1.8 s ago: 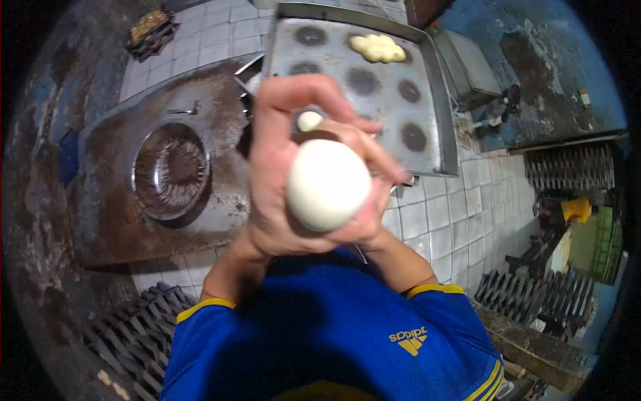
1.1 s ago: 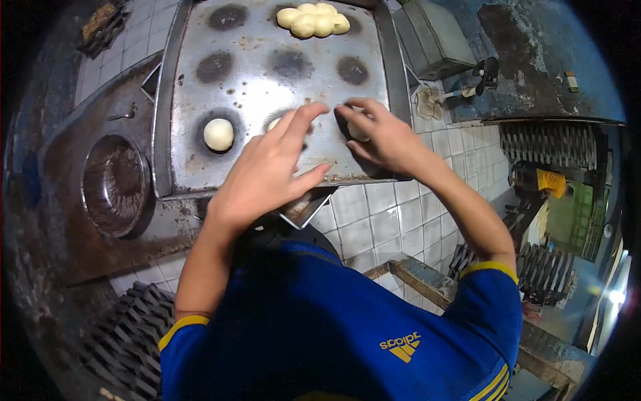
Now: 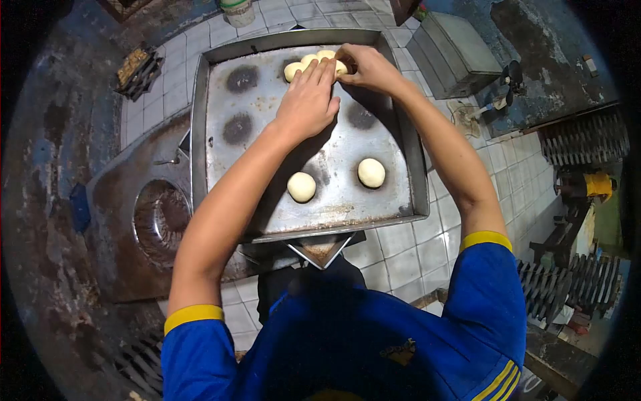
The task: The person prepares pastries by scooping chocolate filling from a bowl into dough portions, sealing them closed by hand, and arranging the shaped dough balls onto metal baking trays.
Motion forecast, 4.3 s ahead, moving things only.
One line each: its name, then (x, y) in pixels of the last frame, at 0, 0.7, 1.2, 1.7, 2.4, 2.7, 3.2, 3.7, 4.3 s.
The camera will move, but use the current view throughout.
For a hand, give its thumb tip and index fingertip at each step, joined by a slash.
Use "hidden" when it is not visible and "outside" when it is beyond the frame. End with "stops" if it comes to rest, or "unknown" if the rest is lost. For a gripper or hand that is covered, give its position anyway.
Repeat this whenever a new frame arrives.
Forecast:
pale dough ball: (340, 68) (418, 103) (121, 234) (106, 271) (153, 274) (142, 284) (139, 289) (135, 291) (124, 278)
small metal spoon: hidden hidden hidden (125, 305) (235, 264) (165, 238) (168, 235) (168, 242) (122, 276)
left hand: (336, 97)/(331, 60) (348, 80)/(343, 57) (93, 216)/(129, 223) (88, 261)/(100, 255) (158, 280)/(152, 271) (148, 288)/(141, 282) (144, 290)/(140, 287) (142, 291)/(136, 287) (129, 275)/(124, 273)
right hand: (341, 76)/(342, 57) (436, 114)/(417, 93) (130, 251)/(125, 230) (89, 255)/(97, 251) (234, 269)/(228, 261) (169, 239)/(164, 234) (173, 243)/(173, 239) (169, 244)/(169, 237) (136, 278)/(122, 274)

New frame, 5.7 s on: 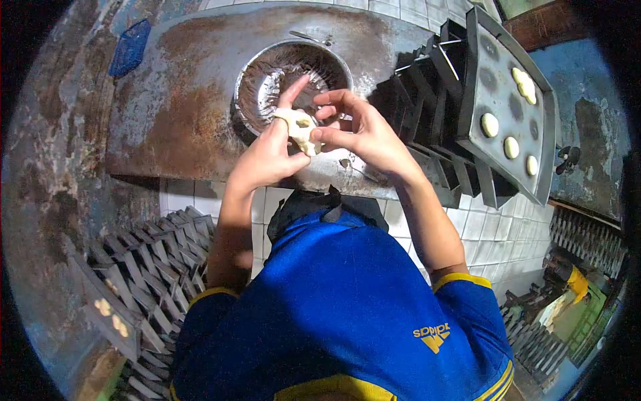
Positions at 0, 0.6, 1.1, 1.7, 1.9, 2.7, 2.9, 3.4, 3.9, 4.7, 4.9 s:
pale dough ball: (301, 130) (306, 127) (301, 116) (320, 117) (334, 126) (511, 148) (533, 188) (515, 94) (507, 88) (495, 79) (492, 78)
left hand: (313, 155)/(316, 94) (310, 126)/(317, 117) (282, 109)/(307, 104) (333, 124)/(336, 110) (349, 113)/(358, 104) (568, 182)/(576, 134) (579, 221)/(599, 167) (539, 108)/(541, 81) (501, 102)/(501, 59) (536, 103)/(546, 81) (536, 106)/(549, 91)
right hand: (317, 134)/(316, 107) (318, 139)/(318, 80) (321, 123)/(315, 106) (339, 123)/(333, 75) (343, 148)/(338, 92) (553, 174)/(541, 133) (562, 185)/(550, 156) (536, 113)/(540, 88) (487, 96)/(488, 62) (543, 105)/(544, 96) (539, 109)/(542, 102)

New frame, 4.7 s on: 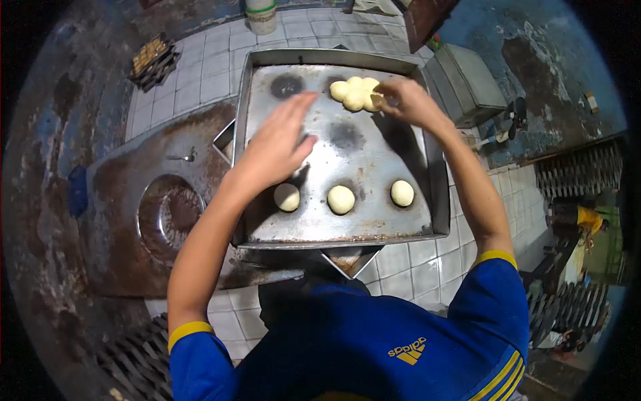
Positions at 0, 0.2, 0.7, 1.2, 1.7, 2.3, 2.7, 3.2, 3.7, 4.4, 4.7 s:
pale dough ball: (373, 99) (377, 101) (407, 120) (219, 208) (117, 265) (162, 283) (156, 286) (147, 287) (135, 268) (150, 267) (144, 277)
small metal spoon: (212, 278) (212, 278) (212, 278) (212, 278) (212, 278) (242, 266) (178, 230) (183, 228) (122, 266) (198, 273) (230, 273)
left hand: (311, 137)/(311, 92) (356, 120)/(370, 83) (357, 115)/(377, 86) (179, 169)/(221, 193) (93, 246)/(106, 250) (168, 287)/(165, 279) (159, 288)/(154, 283) (153, 289)/(149, 282) (138, 264)/(135, 262) (157, 273)/(152, 261) (157, 288)/(157, 270)
right hand: (382, 105)/(379, 91) (377, 115)/(379, 101) (412, 106)/(402, 107) (216, 225)/(226, 203) (97, 252)/(107, 249) (246, 270)/(243, 263) (183, 228)/(178, 223) (185, 227)/(191, 226) (136, 266)/(129, 262) (174, 278)/(171, 254) (143, 294)/(131, 270)

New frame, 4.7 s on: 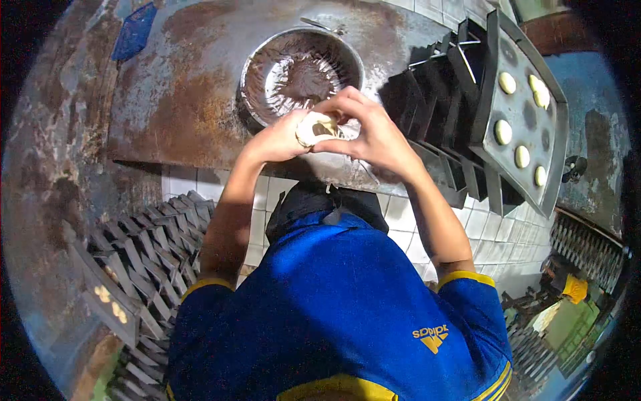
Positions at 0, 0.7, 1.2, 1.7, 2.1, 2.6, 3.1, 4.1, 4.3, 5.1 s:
pale dough ball: (317, 129) (335, 123) (343, 109) (406, 99) (527, 168) (551, 208) (562, 150) (532, 120) stops
pale dough ball: hidden hidden hidden hidden hidden (586, 136) (586, 136) (548, 98) (548, 99) (569, 134)
left hand: (326, 152)/(334, 128) (332, 121)/(345, 96) (353, 111)/(355, 95) (445, 106)/(425, 73) (573, 209)/(583, 184) (583, 238)/(605, 198) (578, 167)/(587, 141) (564, 142)/(569, 119) (559, 123)/(562, 100) (586, 119)/(571, 128)
right hand: (323, 154)/(319, 109) (333, 153)/(331, 97) (369, 127)/(374, 78) (460, 117)/(437, 99) (553, 186)/(555, 157) (576, 233)/(583, 204) (583, 177)/(588, 152) (552, 105)/(552, 86) (550, 105)/(550, 89) (571, 147)/(574, 134)

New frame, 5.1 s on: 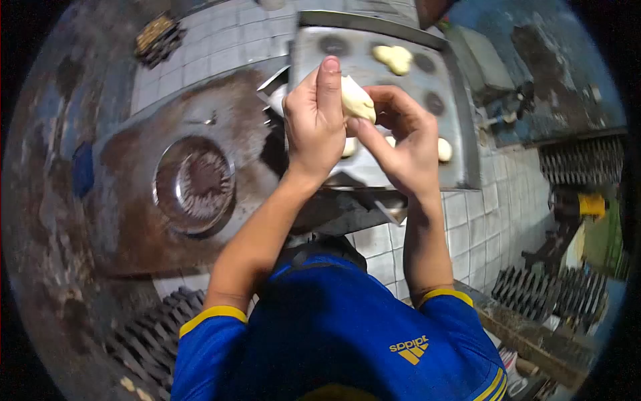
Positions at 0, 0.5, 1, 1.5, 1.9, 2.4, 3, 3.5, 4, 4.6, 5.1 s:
pale dough ball: (357, 100) (152, 201) (186, 224) (150, 241) (148, 248) (147, 245) (146, 233) (157, 235) (169, 251) (154, 246) (150, 245)
small metal spoon: (261, 234) (261, 234) (261, 234) (192, 198) (202, 192) (197, 195) (146, 227) (254, 221) (176, 276) stops
left hand: (337, 63)/(354, 91) (128, 188)/(147, 191) (194, 231)/(190, 219) (163, 245)/(155, 238) (160, 252)/(156, 244) (137, 248)/(151, 238) (126, 236)/(150, 223) (130, 234)/(157, 225) (141, 239)/(177, 246) (150, 247)/(158, 234) (141, 249)/(143, 236)
right hand: (351, 121)/(356, 96) (126, 172)/(138, 180) (238, 208)/(256, 208) (205, 199)/(200, 194) (214, 193)/(213, 188) (210, 196)/(209, 193) (174, 224)/(154, 222) (258, 218)/(258, 208) (168, 261)/(155, 245) (151, 273)/(123, 239) (136, 262)/(113, 229)

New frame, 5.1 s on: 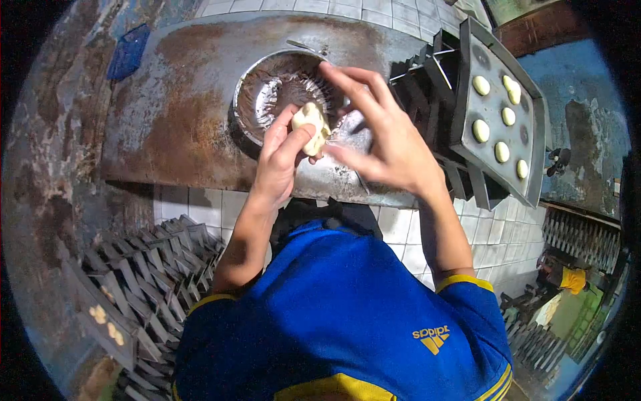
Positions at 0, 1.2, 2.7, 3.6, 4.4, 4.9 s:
pale dough ball: (311, 128) (508, 172) (527, 134) stops
pale dough ball: hidden (517, 97) (517, 97) (565, 135) (375, 110) (270, 162)
small metal spoon: (363, 182) (363, 182) (363, 182) (363, 182) (363, 182) (344, 177)
left hand: (312, 125)/(314, 111) (567, 196)/(581, 148) (535, 110)/(538, 92) (583, 123)/(571, 131) (386, 99)/(377, 77) (282, 173)/(278, 161)
right hand: (330, 135)/(330, 71) (554, 184)/(546, 151) (536, 117)/(539, 104) (570, 144)/(568, 133) (386, 60)/(371, 74) (354, 185)/(355, 179)

